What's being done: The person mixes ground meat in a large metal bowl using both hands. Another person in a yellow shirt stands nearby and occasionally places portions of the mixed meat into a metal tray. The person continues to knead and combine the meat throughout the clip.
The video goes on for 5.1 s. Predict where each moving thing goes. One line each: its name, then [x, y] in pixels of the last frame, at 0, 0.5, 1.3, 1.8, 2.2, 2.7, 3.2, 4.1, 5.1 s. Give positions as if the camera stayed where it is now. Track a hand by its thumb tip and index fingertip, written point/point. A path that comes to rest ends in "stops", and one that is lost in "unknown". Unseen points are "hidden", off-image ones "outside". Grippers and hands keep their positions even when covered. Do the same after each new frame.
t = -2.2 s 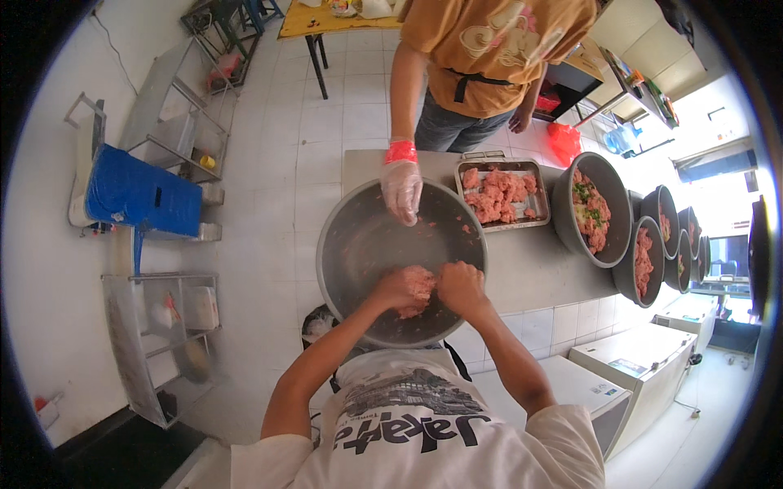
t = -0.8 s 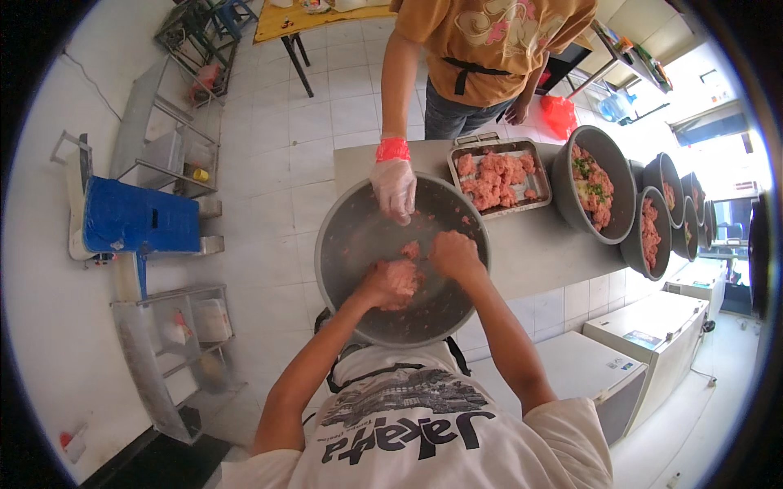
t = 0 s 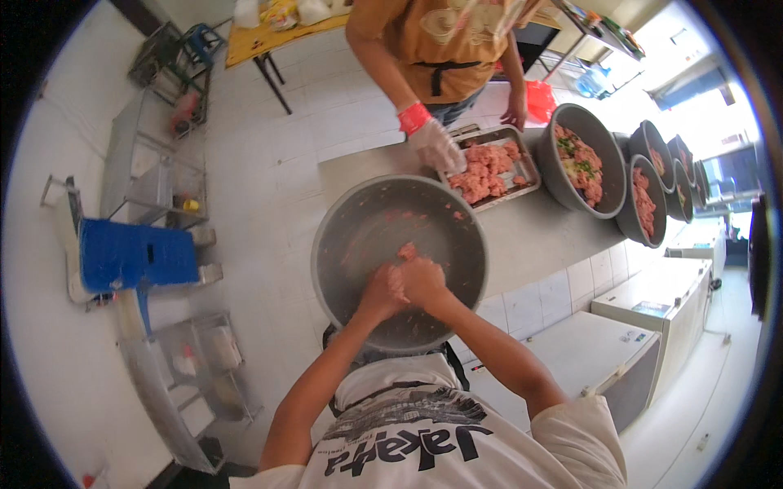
lump of ground meat: [396, 285] [394, 284] [396, 281] [386, 275] [388, 285] [392, 283] [398, 282] [397, 288] [376, 278]
small knife: hidden hidden [427, 255] hidden hidden hidden [413, 276] [409, 267] hidden
left hand: [410, 298]/[405, 275] [404, 297]/[400, 277] [399, 300]/[387, 264] [400, 297]/[392, 269] [397, 300]/[381, 268] [401, 289]/[400, 280] [402, 300]/[383, 265] stops
right hand: [406, 279]/[410, 282] [404, 280]/[409, 277] [433, 262]/[432, 256] [390, 285]/[393, 282] [405, 279]/[409, 274] [429, 270]/[427, 259] [418, 275]/[422, 268] [411, 278]/[411, 276] [394, 278]/[398, 273]

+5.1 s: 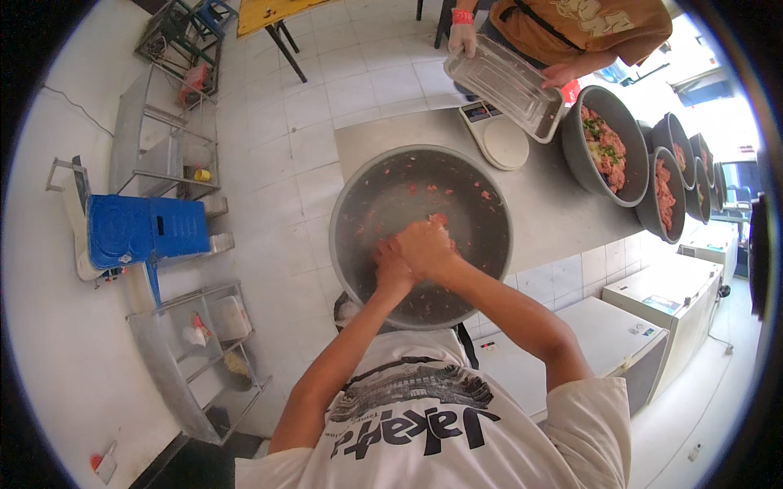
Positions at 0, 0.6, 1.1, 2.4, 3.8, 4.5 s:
lump of ground meat: [391, 249] [409, 256] [404, 255] [398, 251] [406, 264] [403, 251]
small knife: hidden [437, 241] hidden [414, 241] hidden hidden
left hand: [423, 267]/[401, 237] [415, 280]/[395, 241] [422, 271]/[392, 242] [414, 266]/[385, 236] [400, 273]/[400, 242] [412, 267]/[417, 248]
right hand: [411, 250]/[415, 245] [439, 248]/[445, 246] [427, 243]/[434, 238] [421, 243]/[417, 238] [436, 248]/[445, 250] [411, 267]/[417, 267]

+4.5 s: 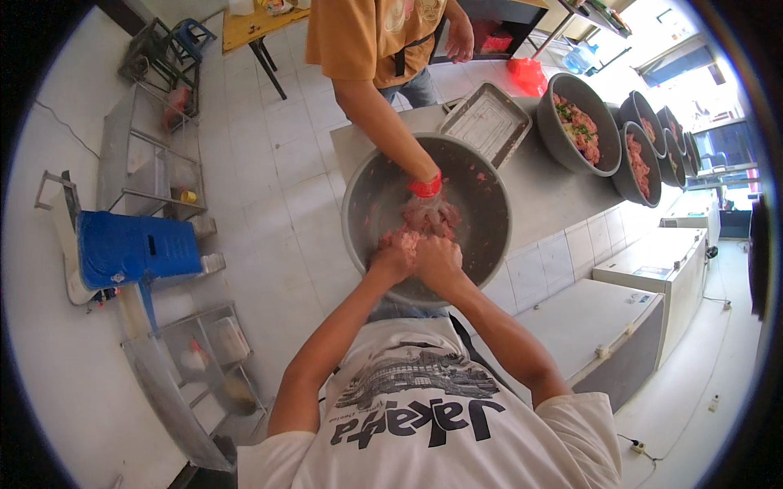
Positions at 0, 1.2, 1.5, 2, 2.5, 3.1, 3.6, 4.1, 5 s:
small knife: hidden [437, 243] [438, 239] hidden hidden hidden hidden [418, 229] [416, 228]
left hand: [413, 259]/[416, 240] [415, 255]/[411, 228] [421, 262]/[410, 231] [416, 259]/[412, 237] [414, 260]/[395, 237] [411, 267]/[397, 229] [406, 267]/[393, 241] [406, 257]/[392, 226] [404, 247]/[393, 226]
right hand: [418, 250]/[423, 250] [437, 252]/[438, 246] [448, 245]/[451, 245] [417, 233]/[425, 230] [432, 257]/[434, 248] [429, 236]/[435, 240] [412, 248]/[410, 237] [415, 236]/[414, 232] [413, 251]/[404, 233]

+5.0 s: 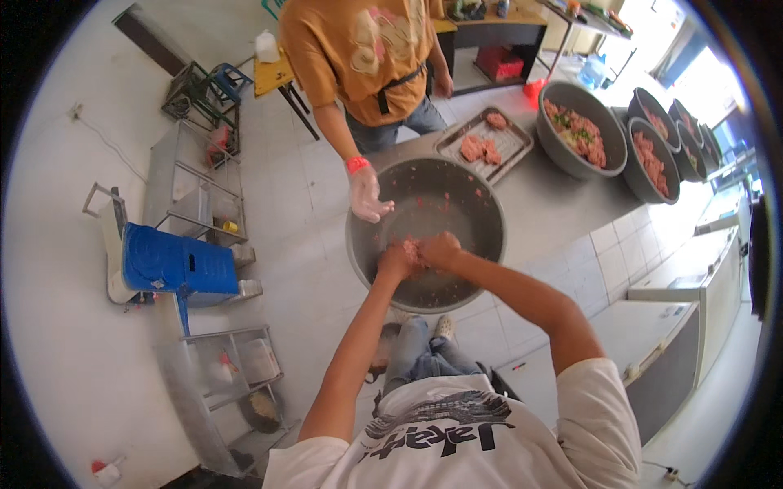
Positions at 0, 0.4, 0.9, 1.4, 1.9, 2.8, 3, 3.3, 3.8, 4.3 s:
lump of ground meat: [410, 253] [410, 251] [413, 256] [407, 253] [404, 254] [400, 245] [390, 244] [371, 246] [356, 249] [363, 246]
small knife: [424, 242] [424, 242] [427, 239] [449, 218] [439, 254] [452, 258] [442, 269] [426, 235] [413, 241] [440, 207]
left hand: [417, 263]/[407, 244] [419, 264]/[394, 234] [419, 267]/[422, 235] [418, 272]/[401, 240] [420, 270]/[396, 243] [412, 255]/[381, 239] [393, 244]/[370, 238] [361, 245]/[356, 238] [345, 251]/[341, 239] [355, 250]/[352, 237]
right hand: [422, 264]/[414, 247] [425, 253]/[429, 248] [435, 248]/[437, 242] [455, 223]/[462, 228] [447, 253]/[453, 256] [467, 258]/[466, 253] [458, 268]/[457, 264] [443, 255]/[443, 246] [427, 261]/[427, 254] [454, 211]/[456, 213]

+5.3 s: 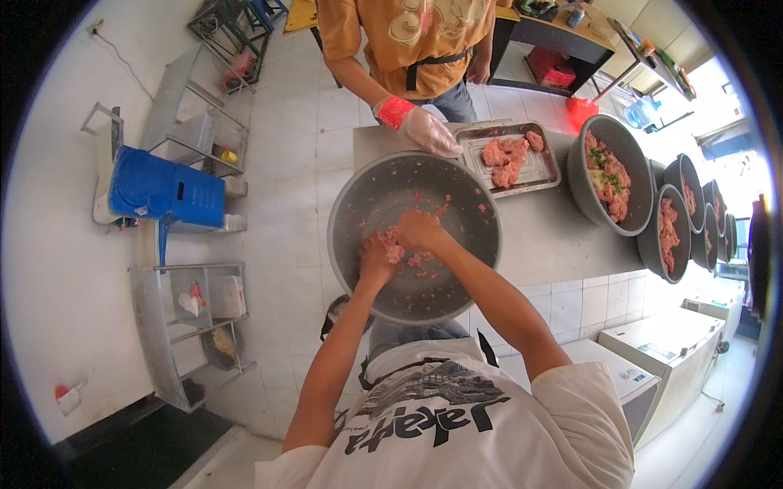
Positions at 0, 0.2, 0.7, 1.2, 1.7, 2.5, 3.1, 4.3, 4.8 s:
left hand: [399, 265]/[377, 231] [399, 270]/[383, 234] [392, 267]/[383, 238] [394, 262]/[382, 223] [393, 265]/[385, 241] [402, 267]/[396, 238] [403, 262]/[392, 237] [399, 261]/[397, 238] [407, 267]/[399, 239]
right hand: [400, 240]/[408, 231] [399, 241]/[403, 232] [391, 254]/[394, 246] [433, 238]/[441, 229] [400, 255]/[401, 248] [397, 233]/[395, 222] [406, 254]/[407, 243] [411, 244]/[416, 237] [393, 253]/[397, 243]

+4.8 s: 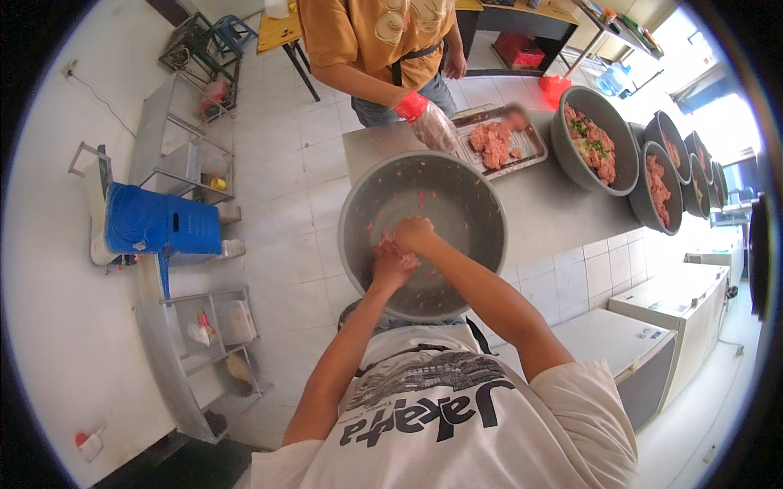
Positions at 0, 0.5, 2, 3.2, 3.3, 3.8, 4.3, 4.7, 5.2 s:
lump of ground meat: [394, 256] [406, 242] [406, 252] [400, 250] [401, 248] [404, 248] [408, 242] [404, 239] [408, 247]
small knife: hidden [429, 250] [443, 236] [444, 217] [447, 224] [424, 256] [426, 249] [427, 244] [429, 238]
left hand: [413, 261]/[402, 236] [417, 262]/[411, 247] [411, 270]/[401, 236] [393, 239]/[390, 244] [391, 240]/[391, 248] [419, 266]/[386, 236] [418, 272]/[404, 254] [424, 269]/[418, 250] [423, 272]/[421, 246]
right hand: [399, 249]/[401, 239] [434, 256]/[440, 255] [445, 237]/[449, 238] [451, 226]/[459, 223] [452, 228]/[458, 225] [433, 255]/[435, 252] [409, 264]/[412, 260] [410, 256]/[415, 249] [432, 244]/[435, 244]

